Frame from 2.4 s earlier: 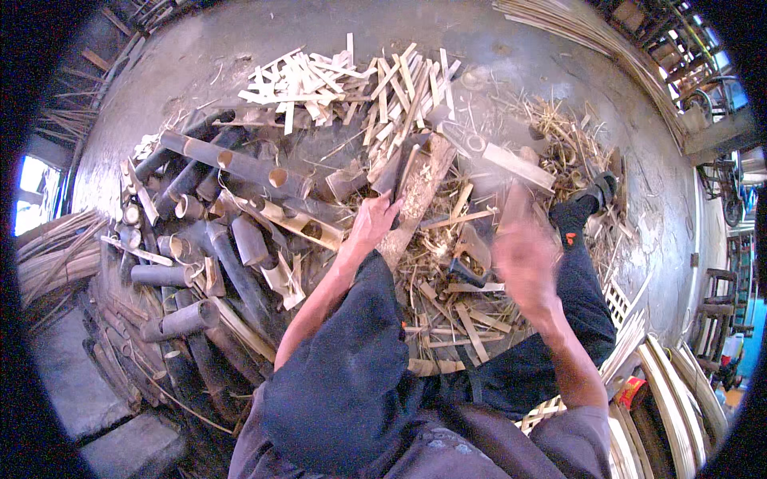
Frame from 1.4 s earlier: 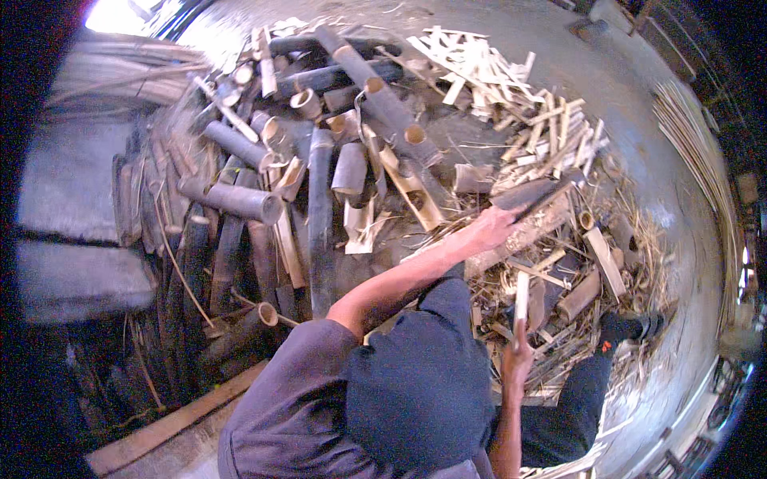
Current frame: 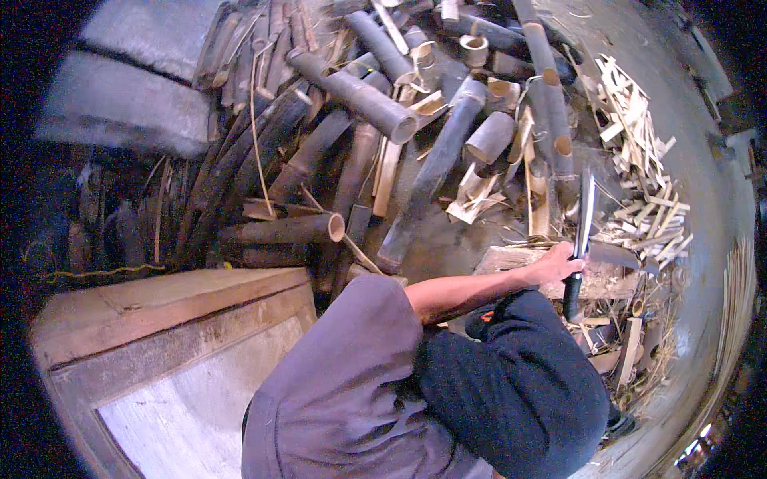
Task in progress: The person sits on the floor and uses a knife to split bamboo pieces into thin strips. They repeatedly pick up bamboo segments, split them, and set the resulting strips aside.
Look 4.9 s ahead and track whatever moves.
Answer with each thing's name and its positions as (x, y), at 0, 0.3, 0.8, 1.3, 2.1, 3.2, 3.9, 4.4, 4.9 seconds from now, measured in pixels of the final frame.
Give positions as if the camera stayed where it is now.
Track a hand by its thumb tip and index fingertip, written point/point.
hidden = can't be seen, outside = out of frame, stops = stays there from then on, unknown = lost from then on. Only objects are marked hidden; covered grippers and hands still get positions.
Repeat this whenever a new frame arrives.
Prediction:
large knife with black handle: (582, 234) (556, 243) (565, 257) (563, 249) (562, 252) (546, 250) (549, 246) (578, 237) (622, 231)
long thick dark bamboo pole: (434, 171) (434, 171) (434, 171) (434, 171) (443, 167) (654, 370) (627, 378) (624, 373) (678, 411)
short flat bamboo slat: hidden (582, 327) (581, 325) (580, 324) (582, 326) (528, 345) stops
left hand: (585, 266)/(583, 266) (564, 273)/(560, 278) (369, 175)/(356, 163) (374, 184)/(350, 168) (434, 222)/(416, 195) (547, 224)/(537, 221) (555, 233)/(547, 222) (582, 228)/(579, 223) (619, 245)/(623, 235)
right hand: (539, 336)/(548, 327) (558, 314)/(569, 305) (554, 314)/(571, 304) (556, 320)/(570, 311) (555, 323)/(565, 314) (610, 368)/(625, 380) (582, 371)/(594, 378) (578, 366)/(594, 371) (602, 422)/(642, 430)

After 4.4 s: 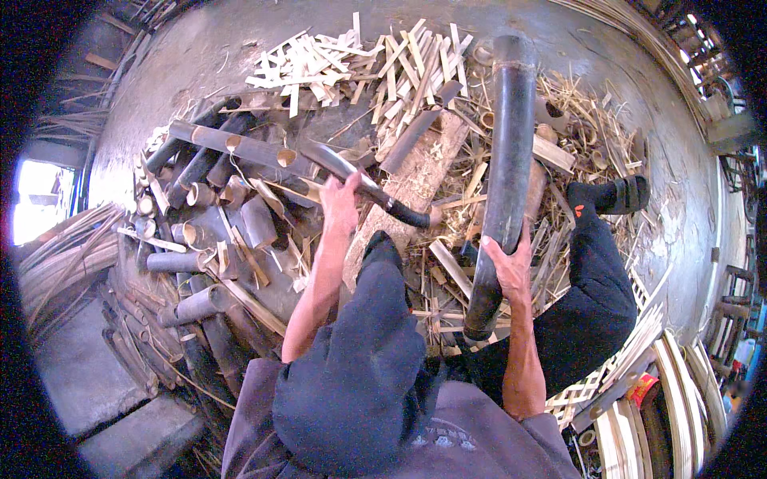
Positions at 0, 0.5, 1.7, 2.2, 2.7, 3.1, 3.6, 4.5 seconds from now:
large knife with black handle: (362, 183) (355, 142) (374, 139) (354, 136) (358, 140) (363, 142) (358, 143) (381, 148)
long thick dark bamboo pole: (506, 192) (571, 139) (524, 183) (509, 199) (494, 177) (498, 181) (542, 154) (502, 212)
left hand: (354, 176)/(349, 177) (367, 150)/(363, 139) (383, 153)/(382, 145) (368, 155)/(369, 141) (369, 164)/(369, 160) (373, 165)/(373, 162) (369, 167)/(367, 168) (391, 172)/(393, 166)
right hand: (484, 239)/(514, 213) (538, 259)/(599, 188) (543, 311)/(593, 246) (522, 316)/(567, 249) (519, 312)/(568, 241) (528, 315)/(572, 244) (522, 317)/(575, 250) (523, 328)/(565, 265)

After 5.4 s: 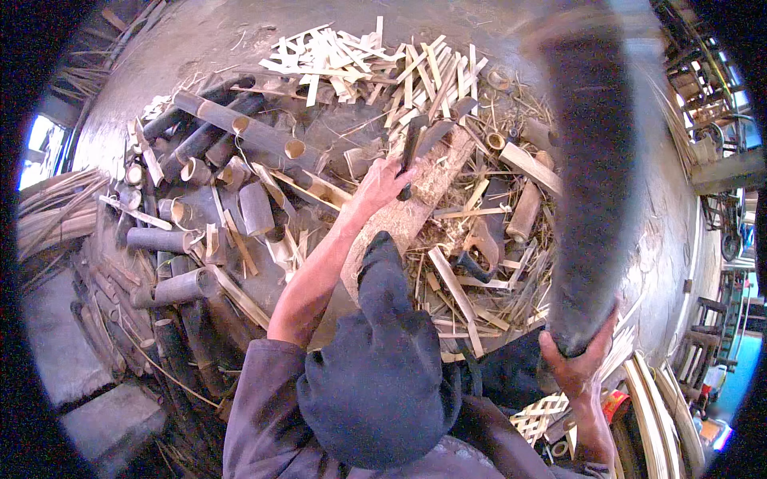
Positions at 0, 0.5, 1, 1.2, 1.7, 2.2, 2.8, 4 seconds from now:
large knife with black handle: (411, 151) (409, 157) (411, 149) (414, 145) (413, 150) (412, 143) (378, 149) (431, 153)
long thick dark bamboo pole: (593, 204) (500, 227) (521, 230) (640, 181) (505, 222) (511, 223) (521, 207) (474, 206)
left hand: (416, 171)/(413, 165) (418, 167)/(413, 161) (415, 166)/(411, 161) (421, 163)/(411, 162) (419, 164)/(412, 162) (417, 161)/(409, 161) (398, 156)/(399, 150) (425, 217)/(418, 196)
right hand: (544, 332)/(601, 280) (535, 332)/(577, 276) (534, 331)/(577, 272) (543, 328)/(602, 275) (533, 331)/(574, 275) (528, 323)/(570, 264) (507, 255)/(544, 221) (454, 134)/(457, 138)

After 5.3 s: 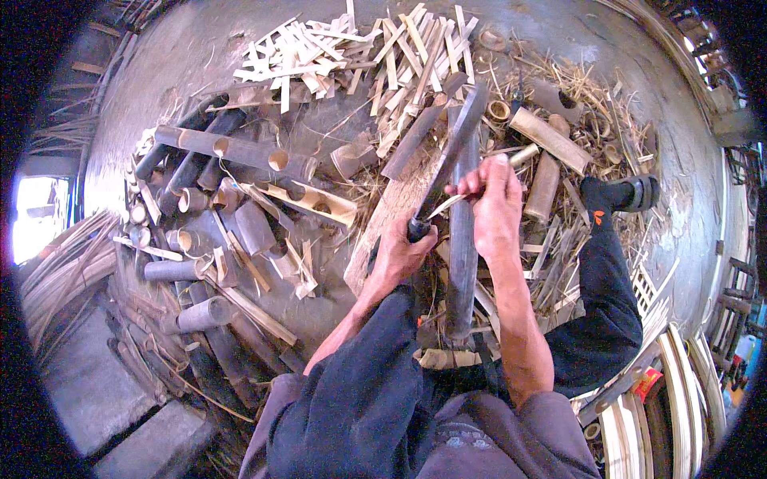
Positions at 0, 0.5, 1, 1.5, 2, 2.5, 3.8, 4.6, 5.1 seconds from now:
large knife with black handle: (446, 165) (393, 145) (456, 169) (421, 146) (434, 148) (427, 147) (578, 242) (546, 217) (505, 232)
long thick dark bamboo pole: (463, 228) (463, 228) (463, 228) (463, 228) (463, 228) (463, 228) (455, 213) (235, 267) (221, 307)
thin bamboo stick: (482, 182) (464, 198) (394, 230) (468, 222) (462, 202) (429, 244) hidden hidden hidden
left hand: (433, 230)/(428, 224) (433, 215)/(430, 219) (424, 216)/(414, 209) (441, 216)/(434, 213) (435, 228)/(430, 225) (425, 224)/(412, 202) (481, 239)/(438, 199) (226, 247)/(214, 245) (400, 168)/(384, 145)
right hand: (489, 161)/(472, 181) (498, 186)/(479, 193) (397, 230)/(394, 209) (501, 223)/(479, 222) (467, 217)/(473, 195) (443, 257)/(439, 280) (563, 278)/(554, 279) (521, 273)/(521, 273) (487, 281)/(488, 281)

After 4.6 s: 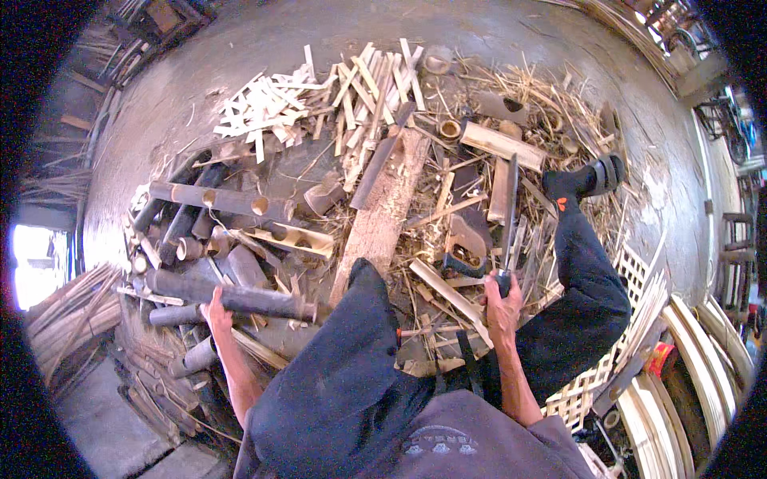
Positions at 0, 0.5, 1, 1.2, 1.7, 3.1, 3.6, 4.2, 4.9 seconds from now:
large knife with black handle: (509, 222) (476, 243) (464, 241) (465, 245) (475, 245) (448, 216) (371, 186) (409, 262) (470, 236)
long thick dark bamboo pole: (234, 298) (229, 334) stops
long split bamboo slat with node: (381, 158) (384, 152) (385, 158) (501, 114) (587, 160) stops
half-round bamboo segment: (502, 146) (502, 146) (502, 146) (502, 146) (502, 146) (361, 190) (374, 201) (291, 210) (361, 194)
left hand: (225, 282)/(214, 281) (374, 198)/(357, 179) (360, 183)/(372, 180) (466, 133)/(470, 127) (397, 226)/(407, 223) (372, 199)/(365, 189) (377, 224)/(373, 212) (289, 208)/(282, 209) (367, 203)/(357, 201)
right hand: (493, 278)/(494, 279) (465, 292)/(466, 292) (451, 290)/(454, 290) (451, 291)/(452, 292) (458, 286)/(456, 289) (452, 274)/(455, 263) (394, 246)/(397, 237) (416, 309)/(424, 298) (480, 290)/(486, 280)

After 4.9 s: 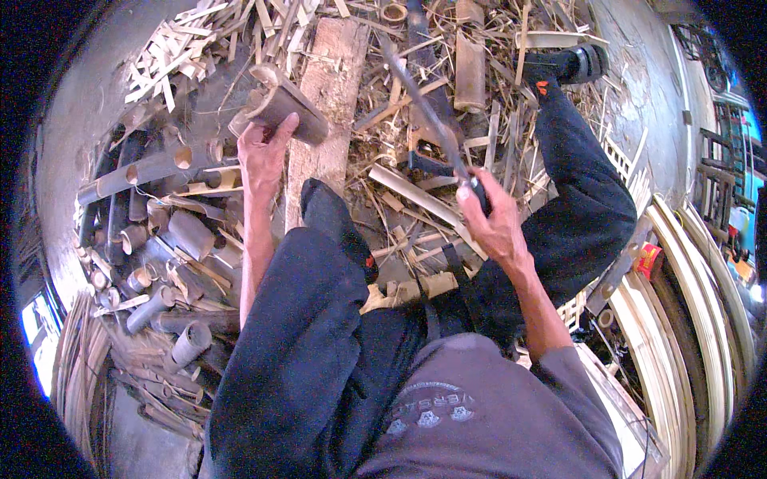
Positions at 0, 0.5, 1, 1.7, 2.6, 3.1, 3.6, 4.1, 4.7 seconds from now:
large knife with black handle: (436, 126) (520, 133) (516, 140) (405, 129) (388, 138) (392, 140) (374, 113) (312, 89) (298, 108)
short flat bamboo slat: (413, 195) (413, 195) (395, 100) (299, 125) (274, 143) (287, 103) (303, 118) (308, 127) (312, 140)
half-round bamboo segment: (288, 105) (407, 59) stops
left hand: (294, 113)/(282, 115) (406, 179)/(413, 167) (377, 138)/(371, 137) (306, 128)/(305, 116) (291, 145)/(291, 129) (303, 113)/(249, 97) (312, 106)/(304, 98) (324, 128)/(318, 120) (330, 135)/(325, 121)
right hand: (461, 191)/(465, 177) (517, 187)/(511, 183) (508, 194)/(502, 191) (425, 184)/(422, 181) (411, 195)/(410, 186) (413, 193)/(414, 182) (405, 178)/(403, 168) (361, 166)/(358, 152) (346, 169)/(356, 146)

